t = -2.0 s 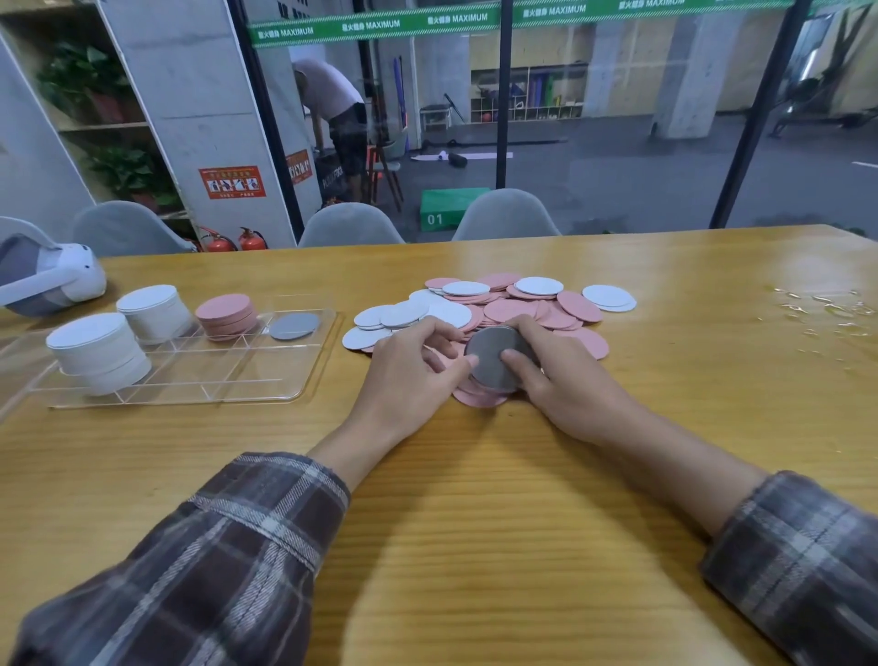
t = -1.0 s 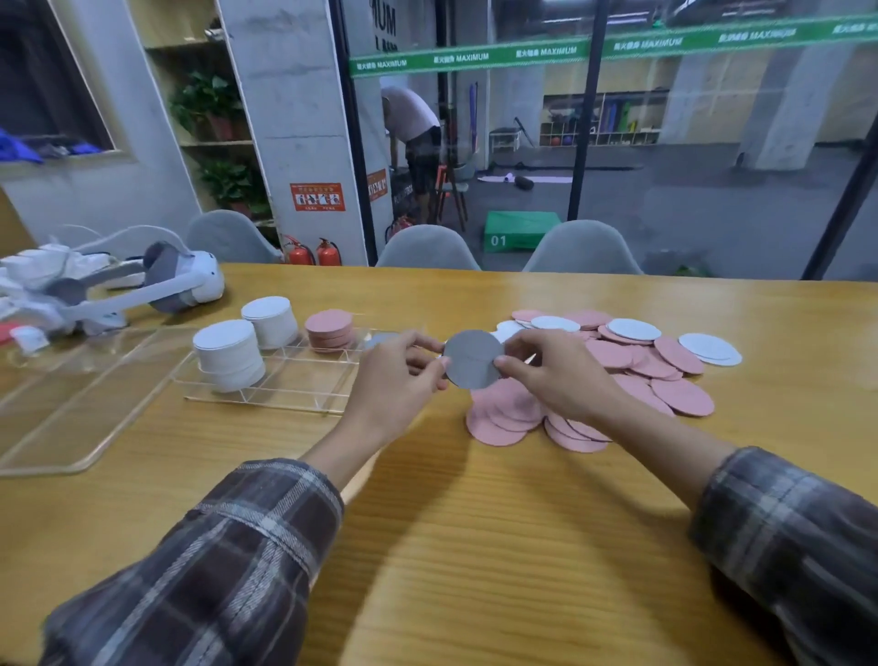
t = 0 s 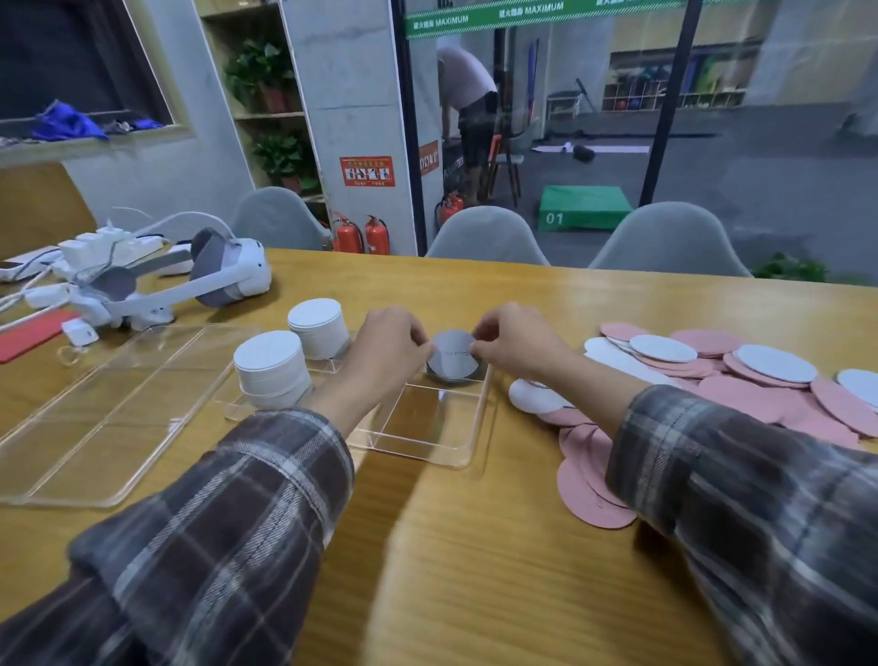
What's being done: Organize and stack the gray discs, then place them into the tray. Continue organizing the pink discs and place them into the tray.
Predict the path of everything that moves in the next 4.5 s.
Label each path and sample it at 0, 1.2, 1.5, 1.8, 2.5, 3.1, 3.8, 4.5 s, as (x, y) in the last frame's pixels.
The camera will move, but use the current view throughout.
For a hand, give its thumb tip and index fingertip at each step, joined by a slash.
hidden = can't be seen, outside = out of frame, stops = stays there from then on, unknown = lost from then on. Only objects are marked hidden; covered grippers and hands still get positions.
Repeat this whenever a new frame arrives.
stack of gray discs: (453, 352) (464, 376) stops
stack of pink discs: (610, 464) (610, 464) (733, 501) (729, 499) (724, 498) (745, 488) (732, 502) (736, 494)
pink disc: hidden hidden hidden (637, 476) (638, 492) (653, 512) (728, 524) hidden
pink disc: hidden hidden hidden (681, 593) (681, 593) (681, 593) (681, 593) (667, 572)
left hand: (428, 344)/(426, 361) (682, 483)/(659, 454) (657, 480)/(663, 473) (669, 493)/(649, 435) (653, 455)/(647, 460) (656, 516)/(653, 473) (707, 496)/(702, 473) (663, 523)/(645, 487)
right hand: (476, 343)/(473, 341) (741, 476)/(727, 461) (765, 510)/(752, 495) (746, 495)/(733, 475) (736, 501)/(736, 501) (763, 494)/(760, 484) (736, 517)/(733, 501) (761, 497)/(750, 481)

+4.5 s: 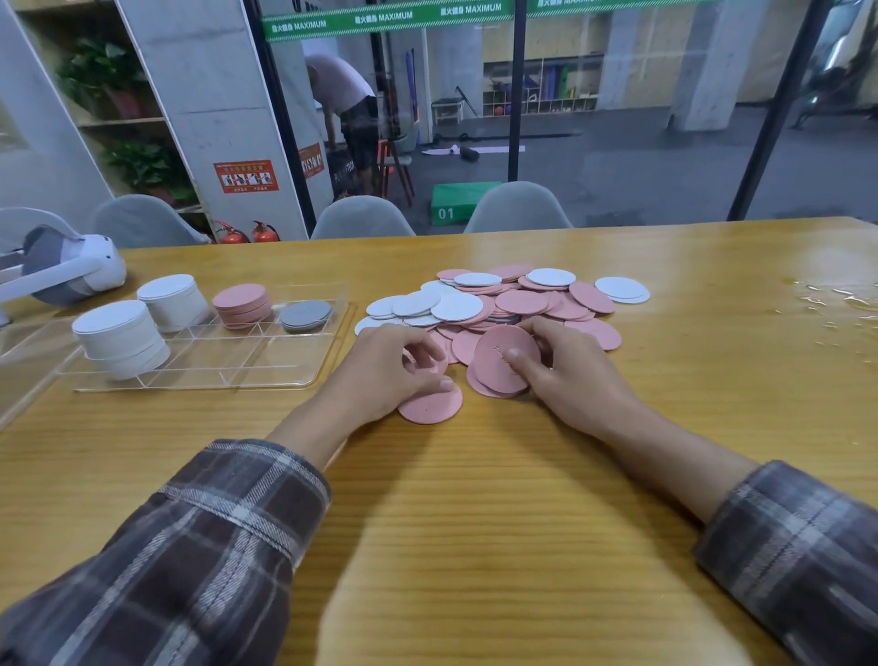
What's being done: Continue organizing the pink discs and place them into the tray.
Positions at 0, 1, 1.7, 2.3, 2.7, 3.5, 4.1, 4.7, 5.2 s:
stack of pink discs: (505, 358) (495, 364) (508, 359) (509, 351) (501, 357) (556, 337) (553, 343) (541, 338) (518, 357)
pink disc: (431, 398) (479, 377) hidden hidden hidden hidden hidden hidden hidden
pink disc: hidden hidden (422, 363) (469, 367) (491, 369) hidden hidden hidden hidden
pink disc: hidden hidden hidden hidden hidden (509, 367) (501, 386) (498, 377) (511, 366)
left hand: (453, 385)/(441, 364) (476, 353)/(470, 338) (443, 368)/(417, 339) (458, 344)/(459, 341) (467, 348)/(463, 344) (501, 393)/(495, 384) (506, 393)/(495, 370) (481, 361)/(479, 351) (490, 361)/(477, 343)
right hand: (509, 350)/(505, 343) (481, 367)/(481, 349) (507, 352)/(508, 334) (513, 343)/(512, 346) (493, 357)/(494, 339) (559, 330)/(556, 318) (555, 337)/(555, 334) (549, 329)/(538, 316) (514, 357)/(507, 334)

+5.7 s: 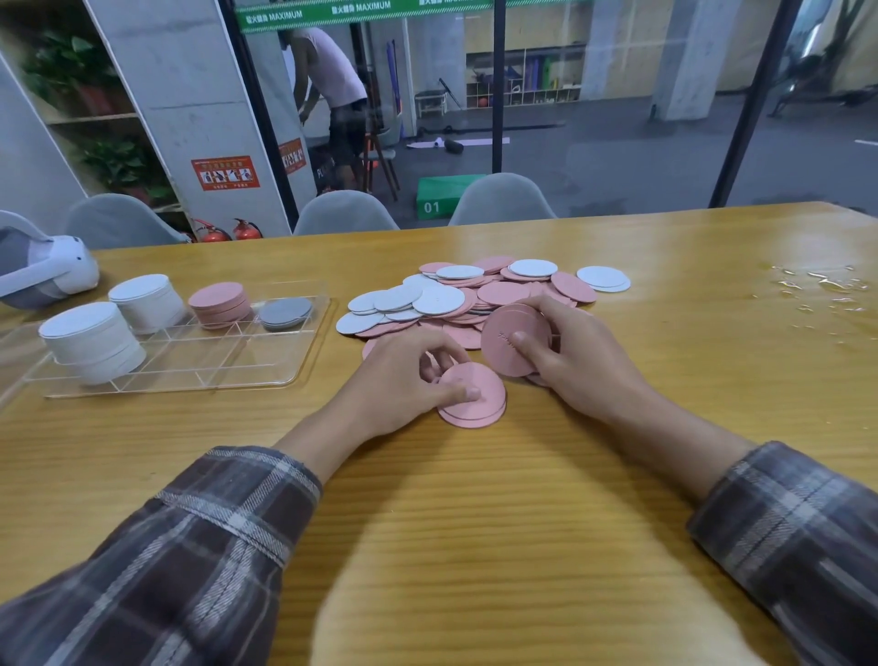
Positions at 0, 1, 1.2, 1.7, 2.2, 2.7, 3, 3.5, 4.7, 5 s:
stack of pink discs: (516, 339) (502, 346) (513, 340) (500, 346) (496, 355) (515, 343) (509, 345) (491, 353) (512, 344) (506, 346)
pink disc: (471, 390) (499, 349) hidden hidden hidden hidden hidden hidden hidden hidden
pink disc: (472, 409) (472, 409) (469, 401) (478, 377) (488, 366) hidden hidden hidden hidden hidden
pink disc: hidden hidden hidden hidden (445, 375) (452, 377) (461, 382) (483, 363) hidden hidden
pink disc: hidden hidden hidden hidden hidden hidden hidden hidden (439, 374) (454, 388)
left hand: (478, 390)/(468, 367) (471, 367)/(461, 350) (479, 407)/(470, 373) (464, 361)/(468, 345) (467, 347)/(460, 335) (458, 381)/(452, 353) (454, 368)/(457, 350) (464, 353)/(454, 343) (451, 381)/(440, 346) (454, 370)/(455, 355)
right hand: (514, 334)/(510, 313) (499, 345)/(494, 320) (509, 336)/(504, 315) (510, 336)/(498, 346) (490, 356)/(481, 322) (511, 339)/(507, 311) (506, 342)/(501, 295) (486, 351)/(478, 304) (512, 341)/(505, 294) (511, 336)/(496, 303)

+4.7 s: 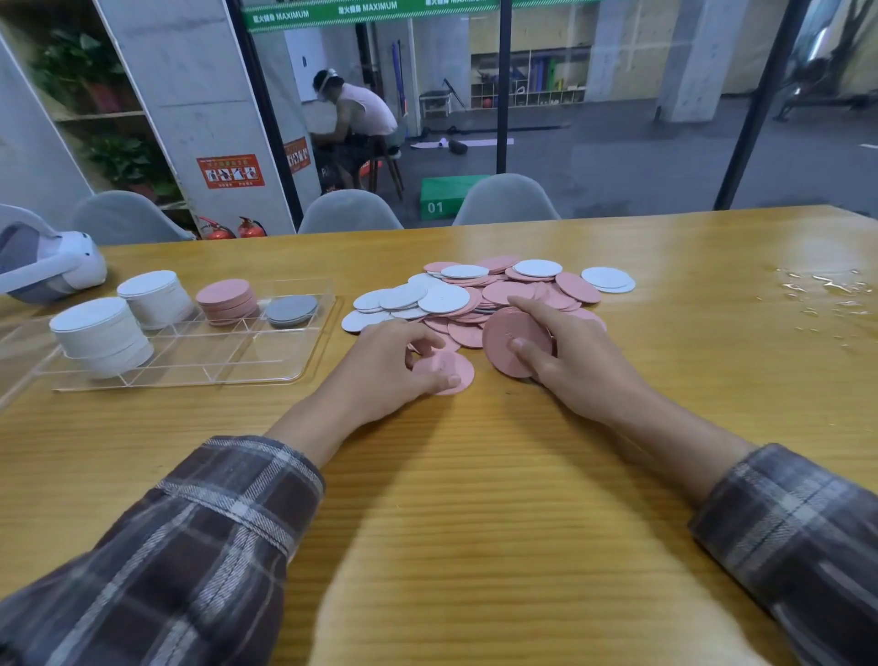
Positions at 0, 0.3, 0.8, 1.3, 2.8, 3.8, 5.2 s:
pink disc: (444, 372) (459, 386) (495, 365) hidden hidden hidden hidden
pink disc: hidden hidden hidden (435, 341) (474, 375) (509, 351) hidden
left hand: (456, 379)/(445, 344) (459, 369)/(461, 354) (477, 346)/(466, 344) (440, 357)/(437, 336) (463, 355)/(461, 348) (434, 351)/(426, 350) (446, 366)/(449, 352)
right hand: (517, 340)/(510, 294) (516, 335)/(501, 302) (502, 341)/(488, 308) (513, 340)/(505, 303) (515, 331)/(499, 300) (508, 343)/(501, 304) (508, 337)/(500, 291)

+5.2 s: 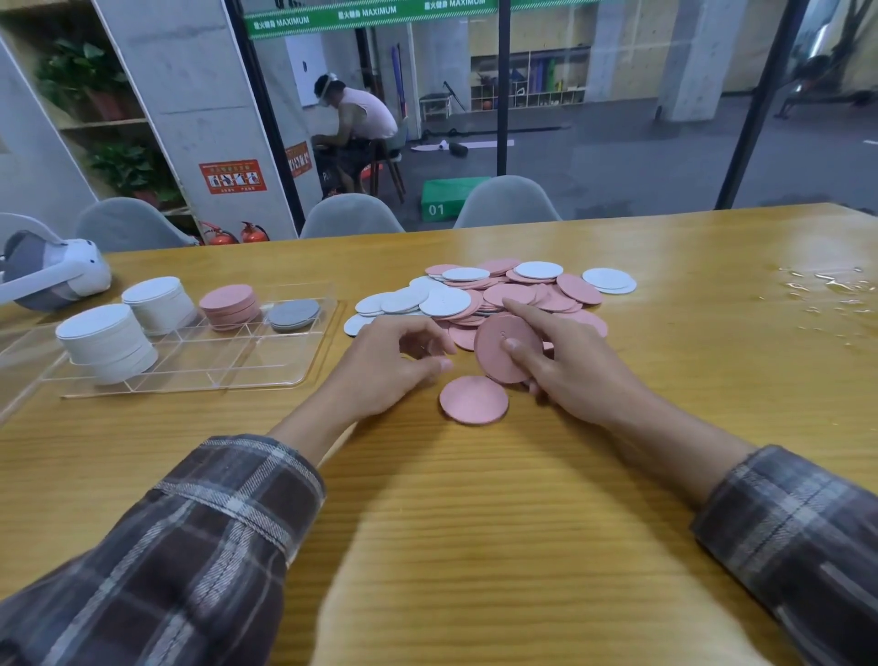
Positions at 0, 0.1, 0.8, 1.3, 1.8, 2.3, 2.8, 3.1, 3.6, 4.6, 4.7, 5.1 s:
stack of pink discs: (509, 349) (507, 348) (503, 346) (506, 349) (514, 347) (519, 342) (504, 349) (518, 341) (536, 332) (528, 334) stops
pink disc: (473, 400) (473, 400) (479, 368) (502, 356) hidden hidden hidden hidden hidden hidden hidden hidden
pink disc: hidden hidden hidden (418, 339) (444, 357) (460, 379) (494, 358) (514, 347) hidden hidden hidden hidden
pink disc: hidden hidden hidden hidden hidden hidden hidden (469, 339) (473, 340) (484, 375) (492, 365) (524, 344)
left hand: (448, 369)/(451, 355) (454, 362)/(461, 347) (471, 357)/(468, 340) (445, 352)/(436, 338) (450, 369)/(444, 373) (454, 379)/(457, 343) (474, 354)/(464, 343) (461, 361)/(455, 347) (480, 348)/(475, 348) (480, 356)/(472, 348) (483, 348)/(475, 343) (502, 333)/(488, 334)
right hand: (509, 339)/(501, 294) (508, 338)/(498, 295) (512, 333)/(491, 303) (504, 351)/(496, 297) (513, 346)/(507, 296) (522, 339)/(512, 293) (499, 348)/(493, 301) (514, 340)/(512, 292) (537, 331)/(535, 286) (530, 328)/(522, 289) (527, 328)/(515, 292) (528, 329)/(522, 292)

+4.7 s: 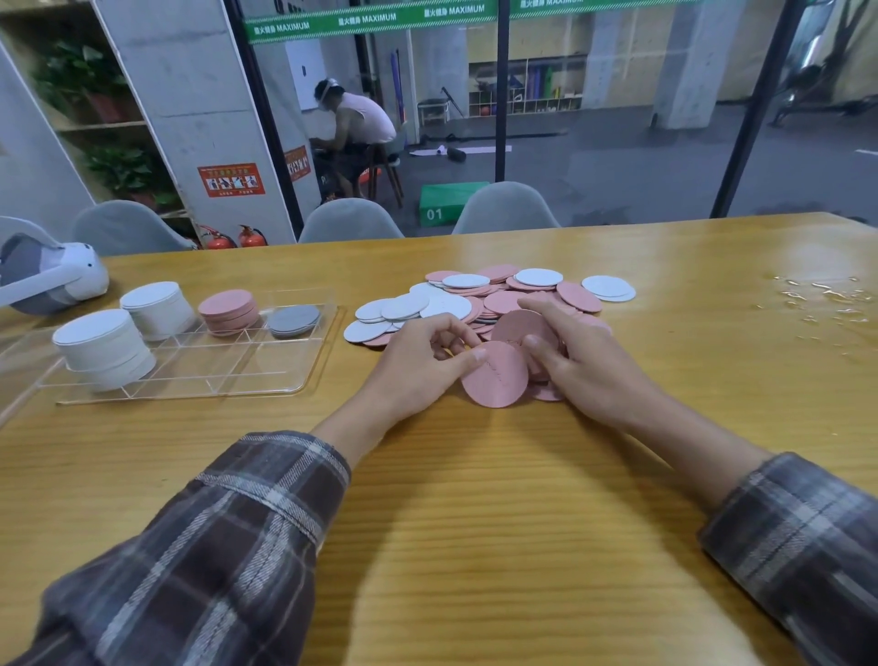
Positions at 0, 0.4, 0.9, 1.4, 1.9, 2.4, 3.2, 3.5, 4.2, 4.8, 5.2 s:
stack of pink discs: (525, 343) (530, 343) (566, 335) (564, 334) (552, 340) (552, 340) (535, 350) (551, 340) (577, 335) (567, 344) (566, 336)
pink disc: (494, 373) (526, 353) hidden hidden hidden hidden hidden hidden hidden hidden hidden
pink disc: hidden (553, 385) (553, 385) (541, 407) (538, 411) (535, 413) (526, 361) hidden hidden hidden hidden
pink disc: hidden hidden hidden hidden hidden hidden hidden hidden (524, 374) (507, 363) (496, 348)
left hand: (484, 356)/(476, 351) (503, 341)/(490, 342) (537, 393)/(548, 376) (534, 407)/(516, 413) (540, 414)/(514, 403) (531, 413)/(531, 390) (513, 359)/(496, 340) (520, 361)/(511, 349) (520, 389)/(504, 390) (499, 375)/(496, 341) (471, 342)/(471, 336)
right hand: (528, 336)/(516, 300) (530, 337)/(523, 300) (569, 326)/(559, 288) (567, 327)/(560, 289) (556, 332)/(547, 294) (556, 330)/(546, 293) (539, 332)/(521, 301) (552, 333)/(544, 290) (578, 330)/(570, 289) (567, 337)/(560, 296) (569, 329)/(559, 290)

